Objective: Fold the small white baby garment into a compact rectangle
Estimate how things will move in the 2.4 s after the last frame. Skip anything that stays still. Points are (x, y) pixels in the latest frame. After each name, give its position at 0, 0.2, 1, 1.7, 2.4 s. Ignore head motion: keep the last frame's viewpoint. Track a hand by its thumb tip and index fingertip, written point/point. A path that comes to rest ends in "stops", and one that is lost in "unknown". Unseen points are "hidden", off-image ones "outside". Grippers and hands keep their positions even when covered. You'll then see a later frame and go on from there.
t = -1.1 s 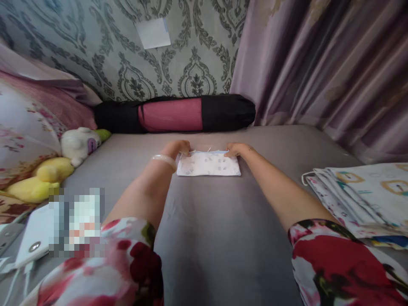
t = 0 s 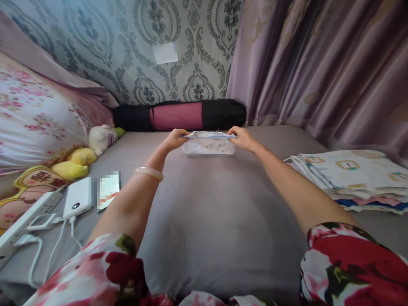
small white baby garment: (208, 143) (211, 151) (211, 170) stops
left hand: (187, 140)/(190, 138) (187, 149)/(191, 147) (188, 176)/(194, 174) (213, 181)/(210, 160) (198, 171)/(195, 161)
right hand: (230, 139)/(227, 137) (234, 148)/(230, 146) (237, 179)/(231, 180) (212, 169)/(211, 159) (222, 169)/(227, 160)

